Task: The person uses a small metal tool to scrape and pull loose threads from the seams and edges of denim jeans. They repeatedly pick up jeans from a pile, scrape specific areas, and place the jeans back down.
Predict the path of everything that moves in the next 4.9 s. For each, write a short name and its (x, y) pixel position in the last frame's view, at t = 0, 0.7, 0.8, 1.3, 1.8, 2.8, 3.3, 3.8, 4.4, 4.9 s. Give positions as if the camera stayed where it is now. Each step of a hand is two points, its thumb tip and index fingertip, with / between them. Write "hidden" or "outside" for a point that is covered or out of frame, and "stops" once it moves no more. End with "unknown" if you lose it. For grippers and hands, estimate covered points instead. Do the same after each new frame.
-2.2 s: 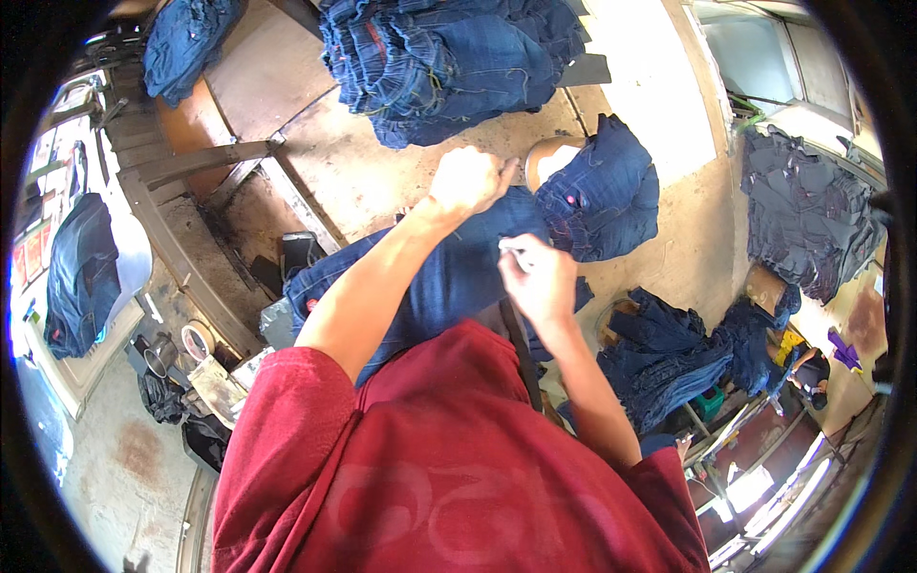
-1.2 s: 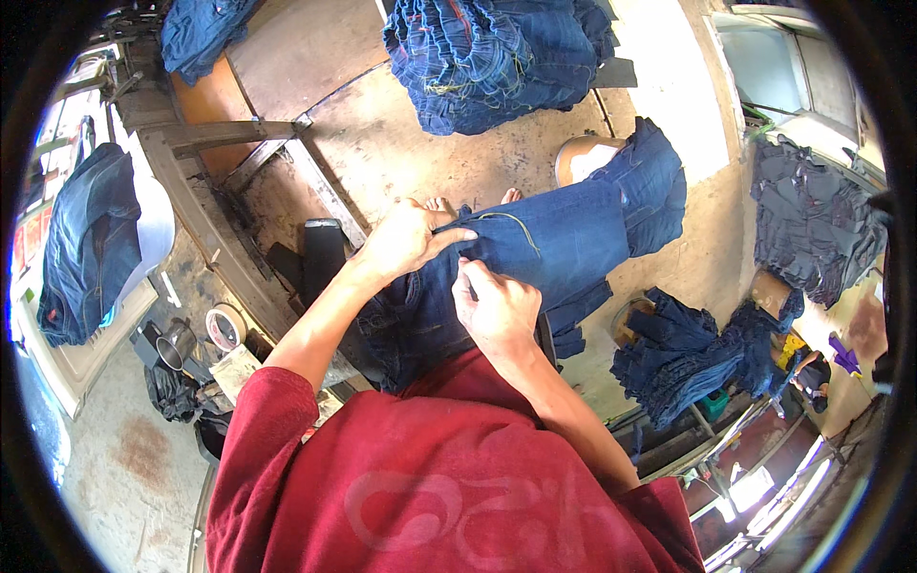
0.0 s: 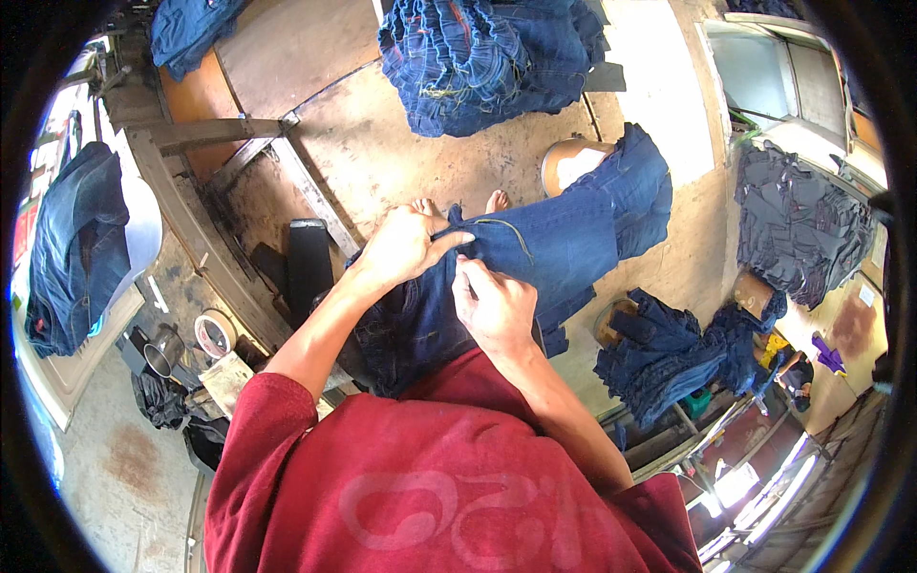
small white-handled metal scraper: (463, 264) (472, 270) (472, 262) (467, 281) (472, 273) (475, 271) (466, 272) (477, 271) (569, 284) (541, 312)
blue denim jeans: (490, 258) (492, 257) (494, 249) (488, 261) (491, 256) (494, 256) (492, 259) (493, 256) (484, 275) (488, 267)
left hand: (468, 240)/(443, 237) (469, 235)/(442, 235) (468, 236)/(442, 235) (468, 229)/(443, 232) (469, 230)/(446, 227) (466, 231)/(440, 231) (467, 232)/(443, 233) (467, 232)/(440, 234) (430, 342)/(408, 312) (439, 327)/(446, 318)
right hand: (463, 273)/(466, 274) (469, 270)/(472, 273) (470, 267)/(473, 271) (466, 286)/(469, 287) (471, 283)/(475, 284) (474, 280)/(476, 281) (468, 283)/(470, 282) (477, 276)/(481, 284) (558, 291)/(566, 272) (535, 318)/(541, 300)

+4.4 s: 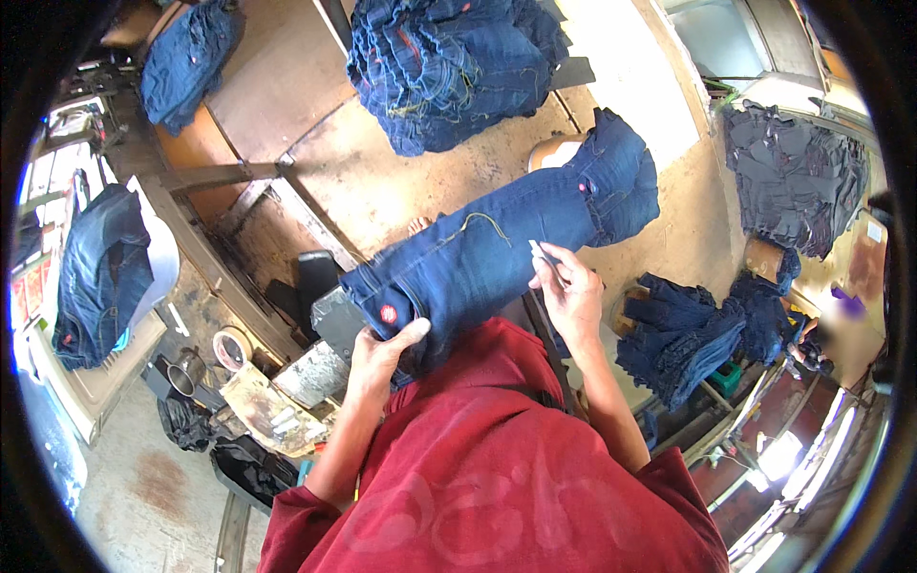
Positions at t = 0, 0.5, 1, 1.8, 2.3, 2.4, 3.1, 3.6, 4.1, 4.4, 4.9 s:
small white-handled metal scraper: (546, 256) (521, 285) (518, 294) (465, 311) (474, 300) (463, 311) (462, 285) (464, 287) (463, 292) (468, 294) (523, 215)
blue denim jeans: (466, 262) (467, 253) (466, 254) (463, 253) (465, 253) (464, 253) (460, 254) (453, 259) (446, 263) (446, 262) (464, 261)
left hand: (422, 328)/(403, 307) (431, 315)/(437, 307) (416, 324)/(427, 315) (414, 324)/(420, 314) (418, 327)/(424, 315) (419, 328)/(424, 318) (419, 328)/(417, 312) (419, 335)/(431, 308) (420, 331)/(426, 314) (418, 330)/(423, 304) (418, 315)/(428, 301)
right hand: (536, 264)/(541, 246) (516, 291)/(519, 274) (512, 303)/(515, 286) (467, 318)/(473, 316) (480, 304)/(487, 306) (467, 315)/(474, 314) (478, 290)/(471, 283) (481, 291)/(470, 286) (478, 289)/(467, 284) (475, 291)/(475, 286) (524, 213)/(524, 210)

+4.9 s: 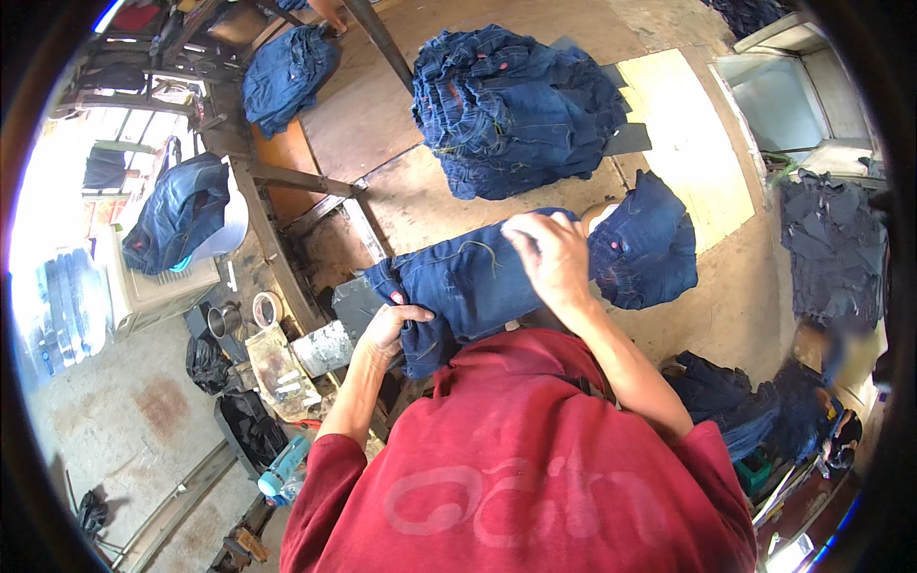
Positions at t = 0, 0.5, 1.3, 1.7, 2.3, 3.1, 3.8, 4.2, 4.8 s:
small white-handled metal scraper: (510, 236) (550, 245) (551, 273) (537, 274) (591, 271) (641, 200) (595, 317) (575, 183) (401, 197)
blue denim jeans: (470, 281) (509, 258) (520, 253) (521, 254) (520, 258) (566, 212) (536, 260) (548, 248) (470, 294)
left hand: (421, 317)/(433, 308) (515, 279)/(513, 283) (493, 297)/(510, 288) (497, 299)/(517, 287) (487, 298)/(505, 284) (536, 206)/(546, 205) (505, 289)/(508, 273) (574, 318)/(578, 290) (418, 351)/(415, 327)
right hand: (511, 235)/(511, 232) (535, 271)/(554, 242) (550, 284)/(555, 279) (536, 290)/(544, 283) (588, 280)/(598, 274) (622, 209)/(635, 215) (567, 319)/(585, 324) (548, 195)/(574, 200) (387, 225)/(412, 217)

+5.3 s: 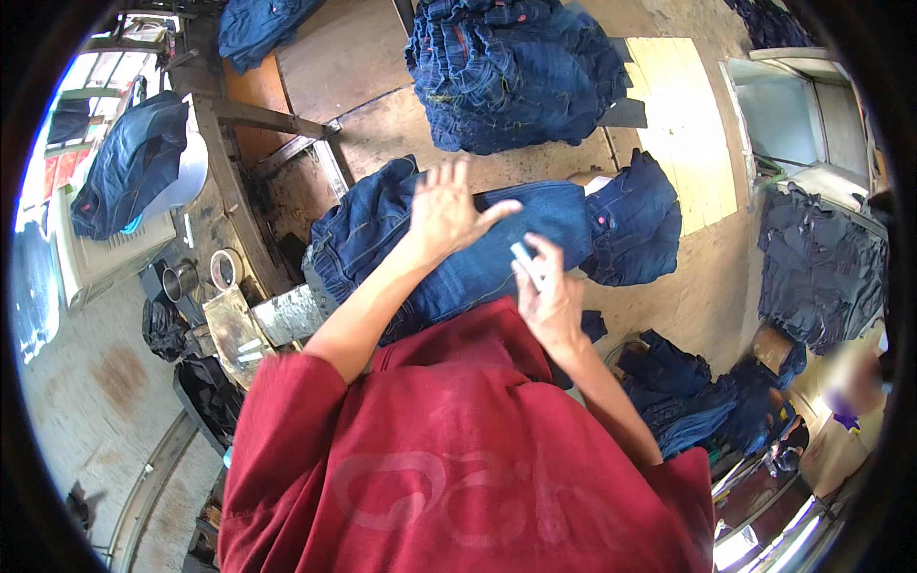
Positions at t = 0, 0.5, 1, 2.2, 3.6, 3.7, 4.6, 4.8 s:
small white-handled metal scraper: (526, 262) (460, 229) (470, 243) (476, 255) (542, 253) (563, 258) (504, 218) (526, 264)
blue denim jeans: (458, 265) (450, 226) (458, 228) (463, 235) (457, 226) (457, 226) (473, 237) (487, 237)
left hand: (515, 203)/(459, 168) (508, 180)/(473, 176) (504, 171)/(472, 178) (503, 165)/(477, 175) (446, 200)/(417, 173) (385, 252)/(320, 237) (441, 292)/(439, 260) (456, 294)/(472, 272)
right hand: (519, 264)/(528, 243) (465, 242)/(460, 227) (475, 257)/(472, 247) (482, 272)/(477, 260) (535, 259)/(538, 249) (552, 256)/(558, 253) (483, 254)/(520, 217) (526, 276)/(534, 264)

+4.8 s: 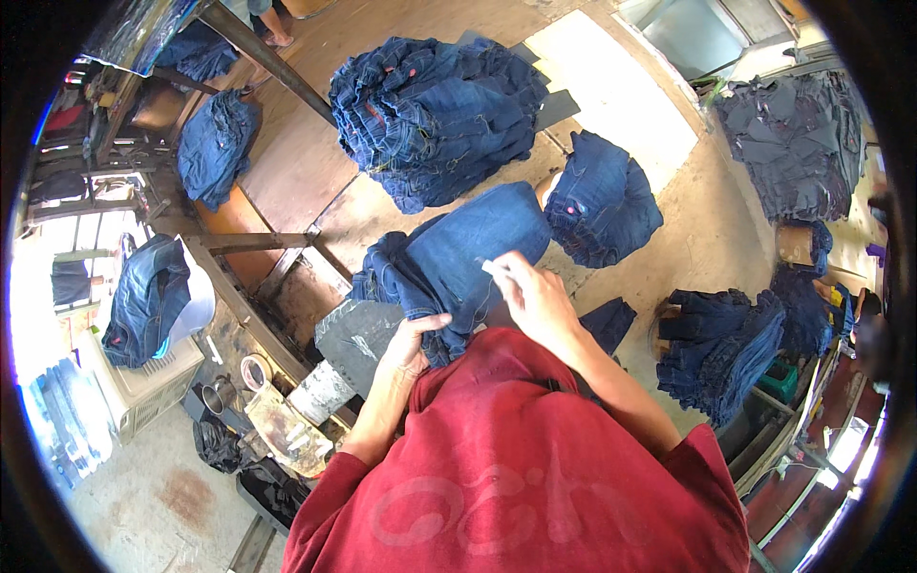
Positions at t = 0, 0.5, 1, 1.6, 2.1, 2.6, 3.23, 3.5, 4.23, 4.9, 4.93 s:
small white-handled metal scraper: (491, 268) (458, 302) (566, 243) (613, 195) (634, 173) (594, 233) (617, 219) (520, 306) (582, 214) hidden hidden
blue denim jeans: (451, 261) (455, 259) (454, 260) (595, 190) (430, 84) (425, 113) stops
blue denim jeans: (602, 199) (602, 199) (602, 199) (602, 199) (602, 199) (598, 196) (602, 176) (515, 232) (469, 263) (437, 287) (438, 287)
left hand: (448, 320)/(457, 297) (449, 341)/(453, 315) (423, 322)/(420, 305) (537, 182)/(530, 173) (364, 117)/(332, 106) (359, 182)/(359, 137) (575, 165)/(591, 173) (448, 246)/(461, 240) (340, 303)/(321, 308) (537, 270)/(536, 229) (536, 269)/(536, 229)
right hand: (496, 278)/(498, 264) (474, 328)/(477, 319) (542, 235)/(558, 241) (712, 148)/(702, 153) (613, 176)/(624, 184) (593, 241)/(600, 229) (598, 228)/(610, 218) (503, 319)/(514, 300) (599, 178)/(576, 181) (544, 215)/(522, 230) (551, 207)/(528, 223)

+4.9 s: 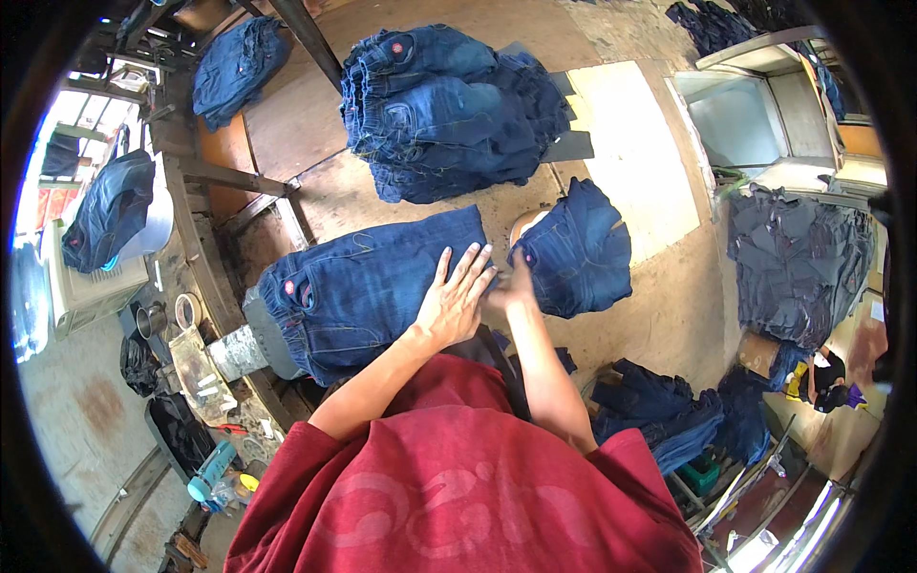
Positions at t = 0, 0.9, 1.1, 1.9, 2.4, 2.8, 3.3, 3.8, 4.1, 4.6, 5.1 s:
small white-handled metal scraper: hidden (341, 319) (334, 318) (503, 281) (422, 260) (428, 291) (421, 257) (425, 258) (428, 259) (429, 260) (432, 266)
left hand: (478, 305)/(491, 266) (502, 303)/(498, 267) (502, 301)/(495, 268) (408, 266)/(368, 211) (461, 214)/(427, 216) (457, 202)/(431, 215) stops
right hand: (520, 245)/(492, 252) (346, 317)/(331, 303) (350, 318)/(326, 298) (500, 281)/(510, 275) (424, 273)/(421, 257) (429, 299)/(427, 284) (424, 273)/(422, 261) (428, 270)/(425, 263) (430, 270)/(428, 266) (432, 270)/(428, 265) (433, 270)/(433, 271)

